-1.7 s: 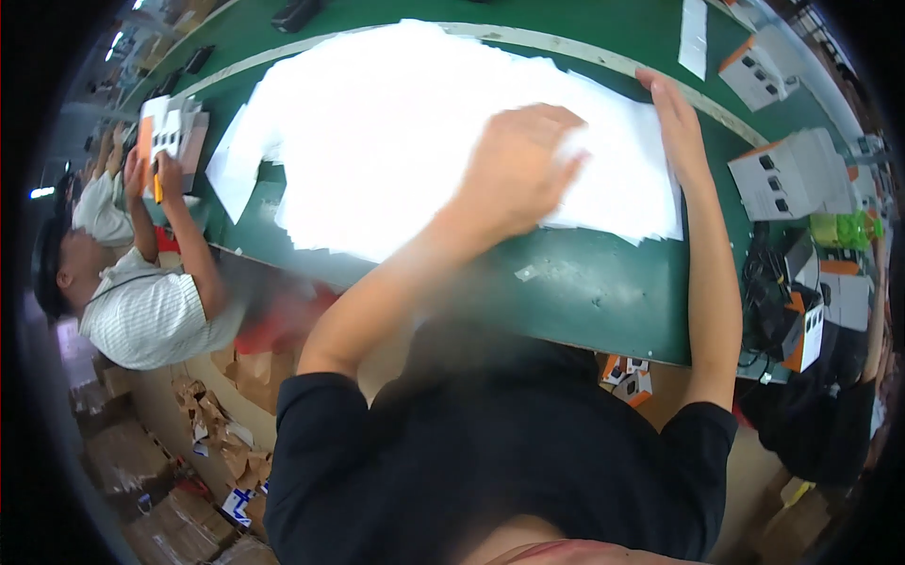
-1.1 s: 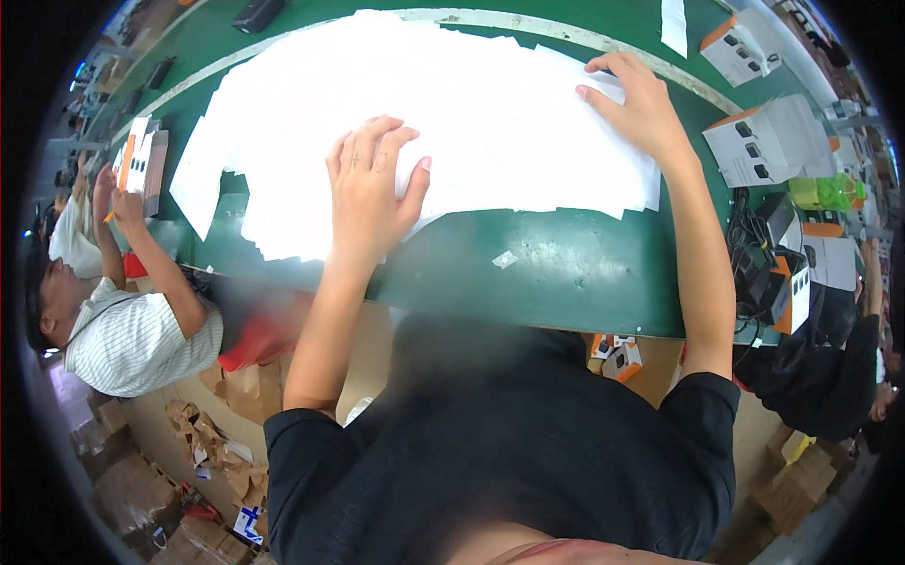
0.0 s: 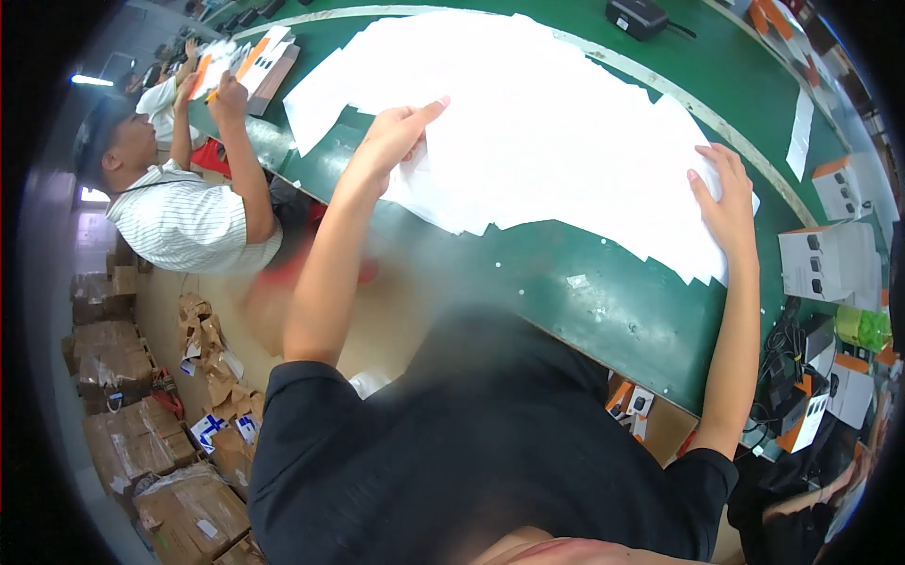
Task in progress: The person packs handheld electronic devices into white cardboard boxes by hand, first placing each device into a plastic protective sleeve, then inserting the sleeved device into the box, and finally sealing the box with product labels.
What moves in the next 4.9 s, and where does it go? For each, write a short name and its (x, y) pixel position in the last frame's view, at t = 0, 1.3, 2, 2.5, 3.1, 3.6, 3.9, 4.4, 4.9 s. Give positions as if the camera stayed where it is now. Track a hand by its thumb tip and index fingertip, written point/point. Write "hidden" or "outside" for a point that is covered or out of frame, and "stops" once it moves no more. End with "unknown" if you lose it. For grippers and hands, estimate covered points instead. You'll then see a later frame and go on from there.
stack of white plastic sleeves: (544, 141) (531, 86) (696, 177) (708, 202) stops
black portable speaker: (636, 16) (636, 16) (636, 16) (636, 16) (720, 70) (717, 81) (694, 118) (796, 241) (791, 224)
left hand: (442, 103)/(432, 121) (376, 33)/(375, 31) (632, 139)/(611, 116) (481, 43)/(467, 32) (505, 162)/(507, 114) (662, 176)/(672, 158) (696, 103)/(678, 94) (721, 244)/(719, 217) (683, 225)/(680, 206)
right hand: (695, 176)/(702, 151) (627, 188)/(636, 141) (778, 155)/(754, 130) (754, 155)/(738, 144) (711, 95)/(740, 54) (718, 120)/(741, 61) (693, 168)/(731, 91) (811, 245)/(795, 215) (795, 241)/(776, 209)

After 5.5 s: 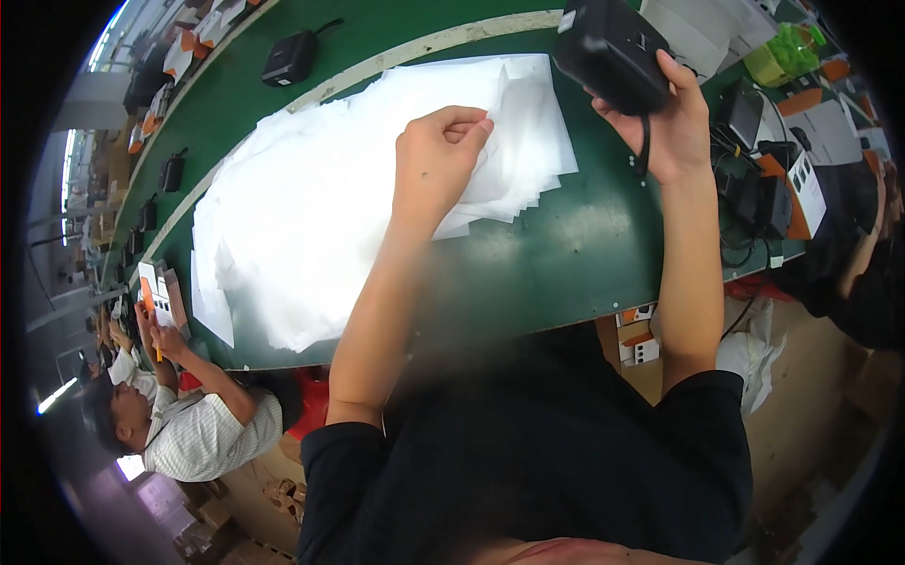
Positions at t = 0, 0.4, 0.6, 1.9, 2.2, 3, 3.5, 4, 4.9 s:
black portable speaker: (614, 54) (546, 84) (565, 93) (510, 82) (605, 34) (530, 83) (477, 119) (473, 126) (447, 85)
white plastic sleeve: (516, 134) (495, 124) (494, 115) (491, 121) (485, 94) (462, 108) (448, 97) (450, 117) (486, 104)
left hand: (490, 126)/(485, 124) (461, 104)/(463, 99) (450, 98)/(448, 99) (474, 91)/(467, 93) (462, 72)/(447, 79) (421, 61)/(432, 56) (444, 122)/(438, 111) (426, 144)/(420, 128) (448, 94)/(443, 101)
right hand: (663, 56)/(616, 42) (581, 85)/(559, 88) (606, 89)/(591, 85) (536, 103)/(551, 76) (705, 76)/(637, 42) (598, 88)/(578, 68) (495, 137)/(494, 100) (501, 148)/(514, 108) (534, 36)/(533, 50)

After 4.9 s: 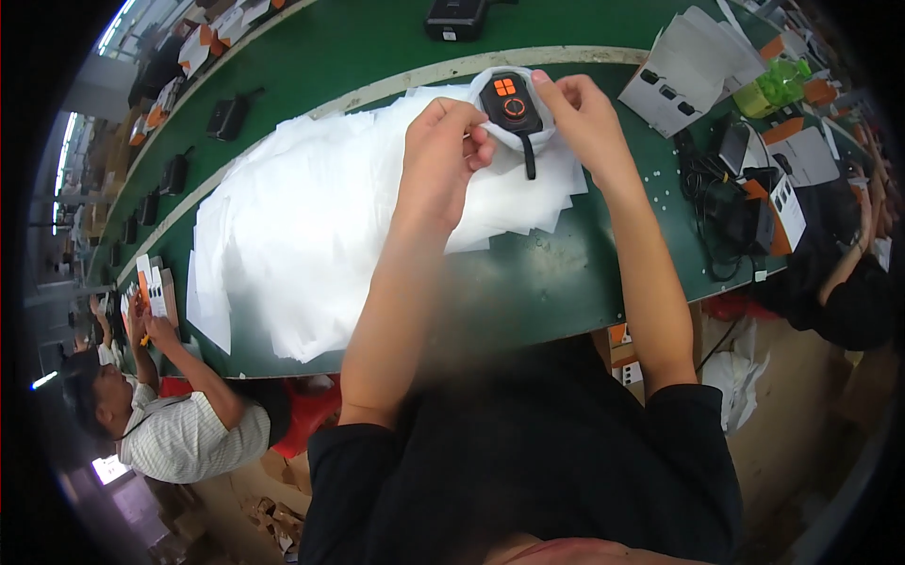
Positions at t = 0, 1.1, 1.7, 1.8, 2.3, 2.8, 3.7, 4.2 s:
black portable speaker: (511, 105) (706, 55) hidden hidden hidden hidden hidden hidden
black portable speaker: (455, 16) (455, 16) (455, 16) (455, 16) (518, 27) (577, 73) (567, 144) (558, 98)
white plastic sleeve: (509, 127) (700, 46) hidden hidden hidden hidden hidden hidden
white plastic sleeve: hidden hidden hidden hidden hidden (528, 148) (519, 134) (543, 94)
white and orange cardboard box: (665, 93) (658, 103) (491, 10) outside (403, 20) stops
left hand: (478, 115)/(474, 121) (647, 60)/(636, 47) outside outside (477, 75)/(457, 62) (543, 177)/(530, 170) (511, 124)/(512, 118) (581, 137)/(579, 137)
right hand: (555, 68)/(549, 80) (704, 85)/(734, 44) outside outside (541, 31)/outside (612, 76)/(602, 35) (586, 133)/(575, 125) (575, 104)/(578, 98)

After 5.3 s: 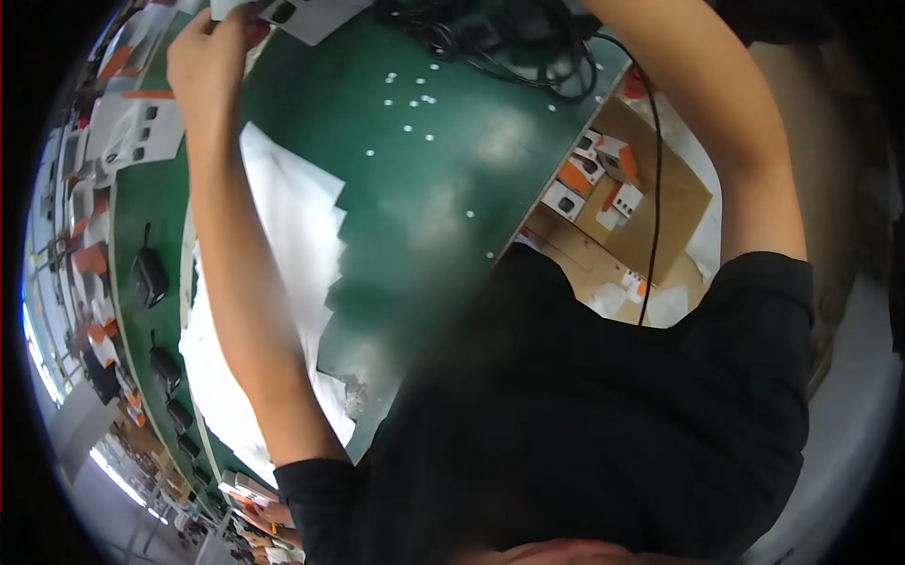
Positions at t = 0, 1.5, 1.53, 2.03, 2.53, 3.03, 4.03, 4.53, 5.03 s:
black portable speaker: (149, 275) (149, 275) (149, 275) (154, 273) (269, 89) (288, 196) (285, 202) (292, 216) (270, 213)
white plastic sleeve: hidden hidden hidden hidden (295, 203) (223, 213) (217, 283) (219, 300) (222, 290)
white and orange cardboard box: (304, 16) (210, 96) (212, 100) outside stops
left hand: (238, 10)/(246, 11) (143, 174)/(148, 180) (145, 163)/(149, 170) (312, 221)/(289, 222) (279, 223)/(278, 220) (231, 240)/(235, 231) (247, 284)/(257, 293) (220, 311)/(222, 339) (280, 285)/(277, 300)
right hand: outside (101, 245)/(84, 235) (103, 264)/(87, 255) (158, 286)/(132, 283) (266, 74)/(263, 70) (241, 193)/(256, 191) (240, 208)/(243, 191) (298, 265)/(228, 233) (257, 276)/(238, 231)

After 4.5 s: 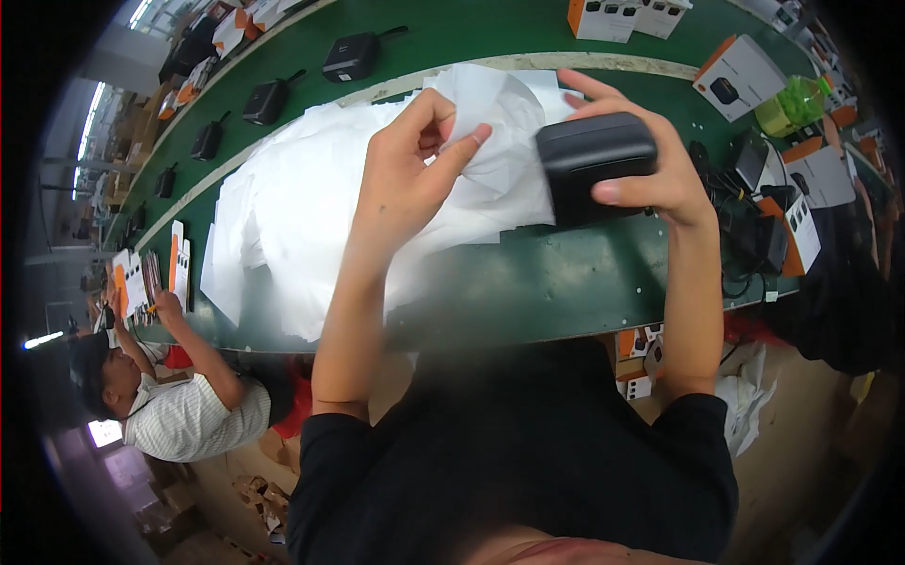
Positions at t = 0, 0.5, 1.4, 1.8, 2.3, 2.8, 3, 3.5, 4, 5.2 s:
black portable speaker: (597, 167) (542, 138) (554, 121) (539, 78) outside (559, 40) (554, 46) (701, 112) (641, 69) hidden
white plastic sleeve: (488, 127) (483, 125) (514, 102) (544, 72) outside (544, 25) (555, 36) (711, 98) (642, 51) hidden
white and orange cardboard box: (738, 79) (738, 79) (738, 79) (738, 79) (738, 79) (637, 74) (625, 85) (607, 109) (623, 133) (656, 33)
left hand: (472, 132)/(441, 144) (518, 179)/(519, 185) (536, 158)/(526, 156) (496, 17)/(495, 27) outside outside outside outside (589, 59)/(612, 61) (392, 86)/(429, 120)
right hand: (607, 196)/(571, 120) (520, 155)/(531, 119) (563, 96)/(567, 80) (598, 80)/(589, 28) (761, 104)/(798, 105) (681, 60)/(673, 26) (669, 35)/(653, 19) (673, 138)/(713, 77) (650, 72)/(681, 23) (525, 6)/outside

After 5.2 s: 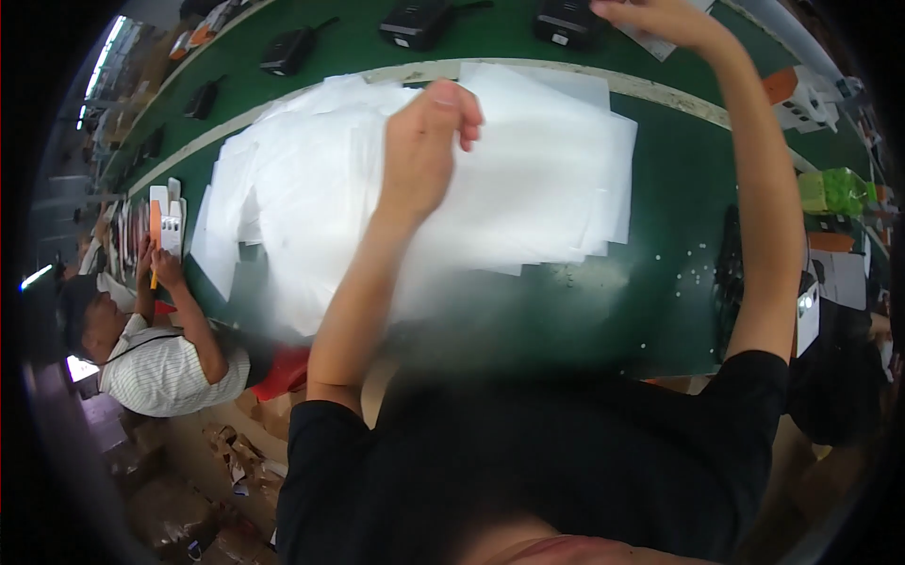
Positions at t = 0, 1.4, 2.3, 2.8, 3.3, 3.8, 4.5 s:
black portable speaker: (567, 21) (720, 196) (670, 195) (715, 210) (755, 271) (674, 221) (641, 181)
white plastic sleeve: hidden (588, 162) (581, 153) (590, 137) (595, 135) (629, 163) (639, 121)
left hand: (444, 84)/(475, 126) (599, 144)/(571, 151) (578, 160)/(577, 146) (579, 138)/(567, 128) (589, 144)/(583, 129) (622, 214)/(618, 197) (623, 177)/(603, 154)
right hand: (602, 13)/(608, 6) (747, 173)/(714, 155) (693, 166)/(646, 149) (745, 190)/(699, 157) (774, 225)/(710, 159) (659, 180)/(651, 168) (674, 159)/(663, 143)

